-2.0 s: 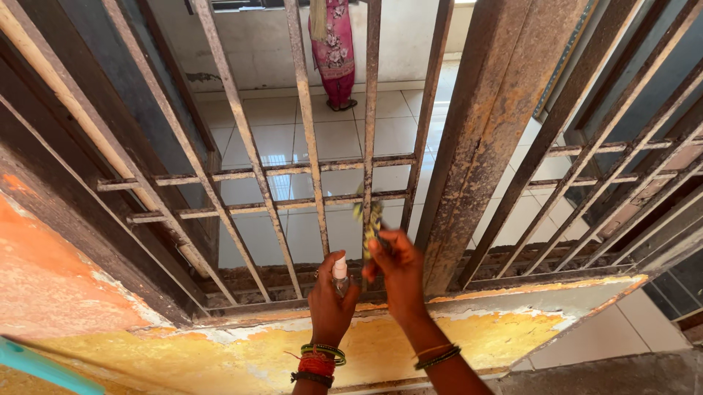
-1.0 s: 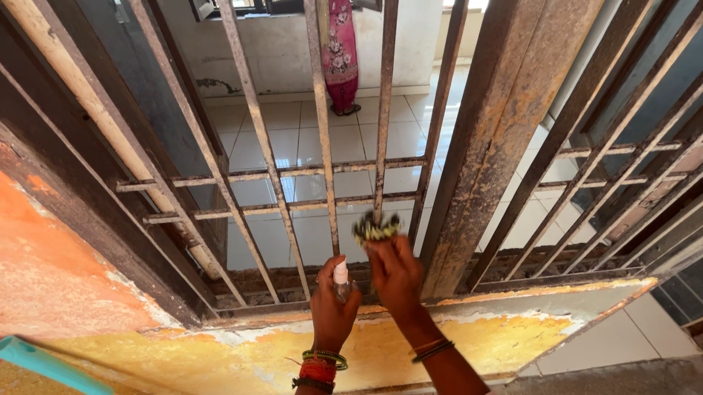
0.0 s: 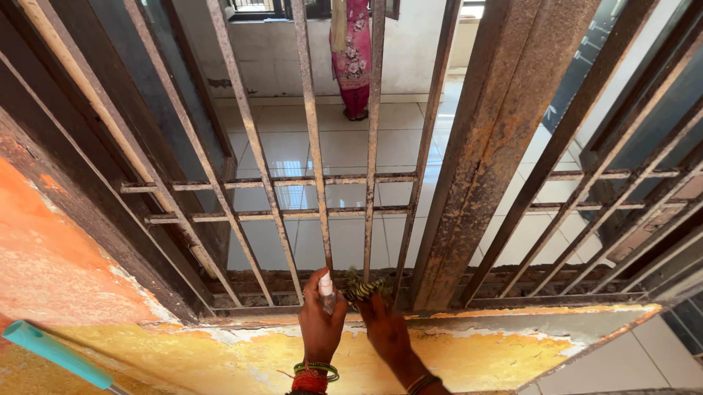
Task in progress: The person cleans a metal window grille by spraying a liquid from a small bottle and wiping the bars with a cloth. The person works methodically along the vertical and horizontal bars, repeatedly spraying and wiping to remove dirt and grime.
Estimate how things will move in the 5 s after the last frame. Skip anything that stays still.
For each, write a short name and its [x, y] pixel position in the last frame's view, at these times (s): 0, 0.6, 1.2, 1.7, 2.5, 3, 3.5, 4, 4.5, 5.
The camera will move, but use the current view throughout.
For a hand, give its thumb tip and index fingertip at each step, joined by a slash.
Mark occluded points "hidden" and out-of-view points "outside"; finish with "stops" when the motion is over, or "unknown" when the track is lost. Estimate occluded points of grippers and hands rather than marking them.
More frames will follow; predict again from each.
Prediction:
small clear spray bottle: [327, 294] [312, 301] [294, 285] [291, 285] [264, 293] [243, 289] [241, 298] [226, 306] [212, 310] [209, 308]
yellow and black striped cloth: [361, 289] [349, 284] [331, 263] [324, 244] [315, 288] [284, 237] [281, 236] [290, 301] [272, 288] [237, 248]
left hand: [340, 293]/[323, 269] [323, 302]/[307, 277] [307, 287]/[293, 262] [301, 286]/[287, 262] [274, 295]/[260, 270] [257, 290]/[240, 266] [252, 299]/[241, 275] [238, 309]/[224, 282] [224, 312]/[211, 286] [223, 310]/[209, 283]
right hand: [368, 315]/[358, 296] [343, 304]/[342, 299] [327, 283]/[321, 276] [319, 266]/[308, 255] [305, 302]/[307, 296] [275, 262]/[266, 253] [271, 252]/[268, 242] [276, 315]/[271, 304] [262, 301]/[263, 304] [229, 265]/[227, 266]

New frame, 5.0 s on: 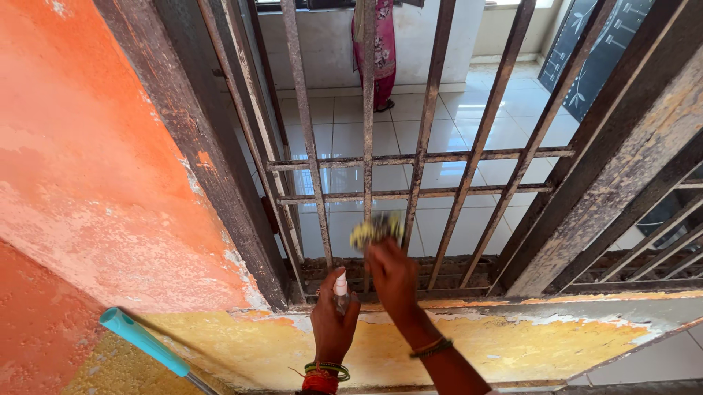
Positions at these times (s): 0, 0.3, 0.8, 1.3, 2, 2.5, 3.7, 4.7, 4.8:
small clear spray bottle: [341, 293] [344, 293] [336, 293] [320, 298] [306, 301] [314, 300] [313, 309] [347, 306] [347, 307]
yellow and black striped cloth: [376, 232] [375, 283] [366, 227] [356, 285] [324, 238] [331, 211] [351, 281] [365, 288] [362, 287]
left hand: [354, 294]/[338, 268] [355, 294]/[341, 270] [348, 294]/[332, 270] [332, 300]/[315, 276] [320, 302]/[302, 279] [326, 301]/[311, 277] [325, 310]/[310, 287] [357, 308]/[346, 283] [357, 309]/[347, 283]
right hand: [369, 248]/[367, 250] [369, 304]/[368, 297] [366, 247]/[355, 238] [357, 306]/[352, 295] [324, 258]/[318, 252] [331, 232]/[327, 220] [354, 300]/[347, 290] [383, 291]/[380, 281] [380, 294]/[377, 283]

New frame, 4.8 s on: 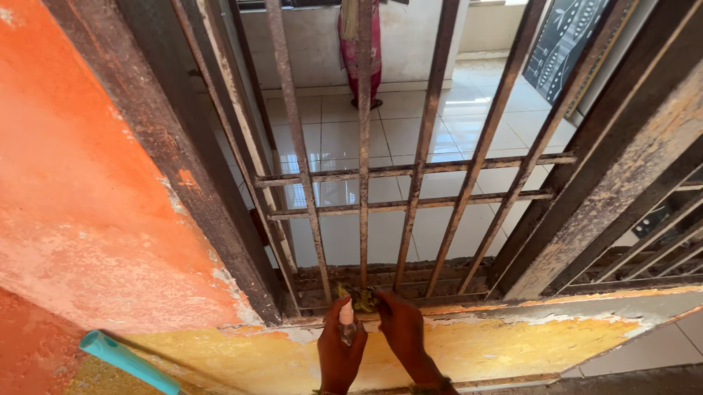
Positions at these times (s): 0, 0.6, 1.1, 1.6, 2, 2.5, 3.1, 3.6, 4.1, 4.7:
small clear spray bottle: [347, 323] [334, 327] [366, 322] [387, 317] [403, 317] [428, 304] [438, 305] [449, 308] [470, 309] [433, 326]
yellow and black striped cloth: [361, 300] [376, 293] [385, 299] [408, 289] [414, 288] [453, 281] [449, 279] [454, 283] [466, 274] [466, 302]
left hand: [359, 324]/[346, 297] [346, 327]/[332, 300] [376, 326]/[362, 298] [397, 318]/[384, 294] [414, 320]/[398, 294] [438, 304]/[421, 279] [450, 307]/[429, 281] [462, 310]/[440, 282] [479, 317]/[466, 285] [440, 335]/[431, 301]
right hand: [380, 306]/[377, 294] [374, 306]/[376, 288] [406, 328]/[390, 308] [407, 296]/[405, 291] [428, 320]/[416, 303] [454, 299]/[443, 273] [466, 314]/[452, 296] [475, 313]/[459, 298] [474, 271]/[473, 281] [468, 320]/[468, 305]

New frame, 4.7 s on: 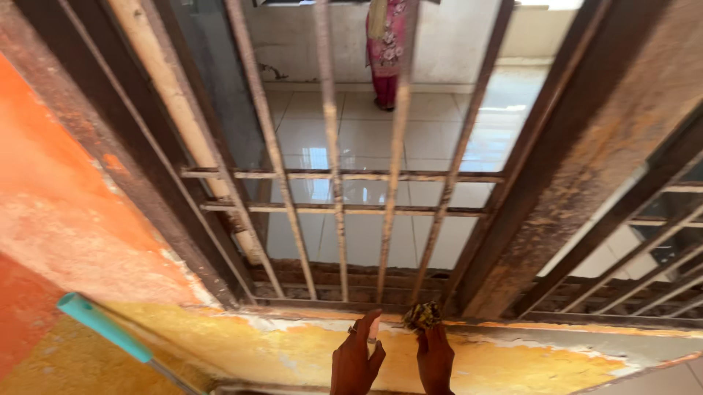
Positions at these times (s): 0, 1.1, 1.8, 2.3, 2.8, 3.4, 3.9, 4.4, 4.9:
small clear spray bottle: [372, 335] [309, 332] [328, 336] [292, 318] [238, 330] [284, 335] [272, 331] [270, 333] [293, 333]
yellow and black striped cloth: [422, 316] [342, 297] [379, 291] [412, 290] [266, 277] [374, 294] [315, 299] [325, 308] [408, 300]
left hand: [378, 344]/[375, 310] [312, 329]/[305, 297] [340, 336]/[333, 309] [304, 318]/[295, 296] [253, 328]/[236, 307] [295, 334]/[287, 311] [284, 332]/[273, 306] [282, 334]/[268, 309] [301, 334]/[294, 309]
right hand: [421, 335]/[423, 319] [328, 329]/[325, 305] [370, 319]/[366, 305] [414, 332]/[414, 308] [261, 323]/[258, 296] [386, 328]/[389, 311] [367, 326]/[370, 313] [329, 324]/[334, 313] [383, 321]/[388, 309]

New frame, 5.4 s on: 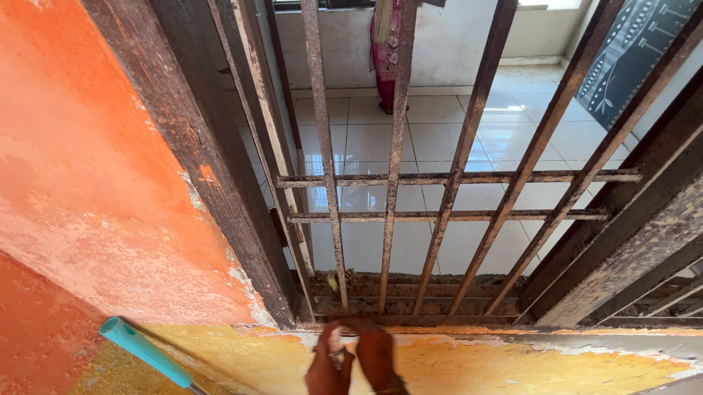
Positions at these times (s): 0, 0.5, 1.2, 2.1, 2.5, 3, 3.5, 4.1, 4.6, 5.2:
small clear spray bottle: [336, 349] [354, 344] [387, 330] [413, 326] [437, 325] [433, 334] [505, 339] [483, 337] [423, 346] [413, 344]
yellow and black striped cloth: [342, 285] [405, 290] [488, 297] [480, 290] [404, 291] [439, 292] [513, 293] [518, 296] [415, 296] [439, 293]
left hand: [350, 351]/[332, 320] [362, 349]/[352, 321] [393, 338]/[385, 306] [420, 335]/[410, 304] [447, 327]/[433, 301] [441, 339]/[428, 310] [509, 345]/[500, 316] [493, 344]/[474, 314] [437, 350]/[415, 320] [420, 352]/[406, 319]
right hand: [365, 336]/[360, 322] [421, 333]/[421, 318] [470, 334]/[468, 320] [469, 332]/[467, 319] [431, 332]/[427, 319] [438, 338]/[435, 320] [516, 343]/[509, 318] [513, 341]/[495, 318] [431, 343]/[419, 327] [446, 342]/[442, 318]

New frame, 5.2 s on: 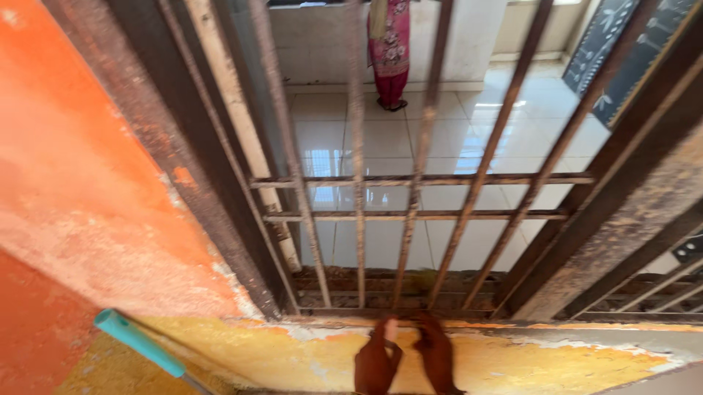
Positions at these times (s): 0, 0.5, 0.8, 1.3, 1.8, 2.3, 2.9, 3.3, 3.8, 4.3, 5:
small clear spray bottle: [390, 337] [307, 329] [334, 330] [283, 334] [314, 327] [306, 330] [314, 323] [316, 324] [317, 325] [321, 317] [336, 320]
yellow and black striped cloth: [420, 290] [317, 282] [385, 299] [309, 280] [329, 297] [334, 292] [325, 270] [320, 247] [349, 288] [348, 295] [363, 303]
left hand: [396, 345]/[385, 313] [323, 333]/[307, 306] [344, 337]/[332, 308] [295, 338]/[277, 312] [326, 331]/[310, 304] [319, 333]/[302, 305] [329, 322]/[308, 299] [328, 323]/[313, 298] [330, 325]/[316, 299] [335, 321]/[318, 294] [350, 322]/[333, 294]
right hand: [424, 336]/[421, 313] [353, 330]/[341, 306] [393, 338]/[385, 312] [309, 301]/[306, 286] [358, 336]/[344, 311] [341, 306]/[341, 284] [338, 293]/[338, 266] [337, 268]/[331, 244] [356, 318]/[353, 297] [366, 327]/[353, 306] [370, 327]/[362, 312]

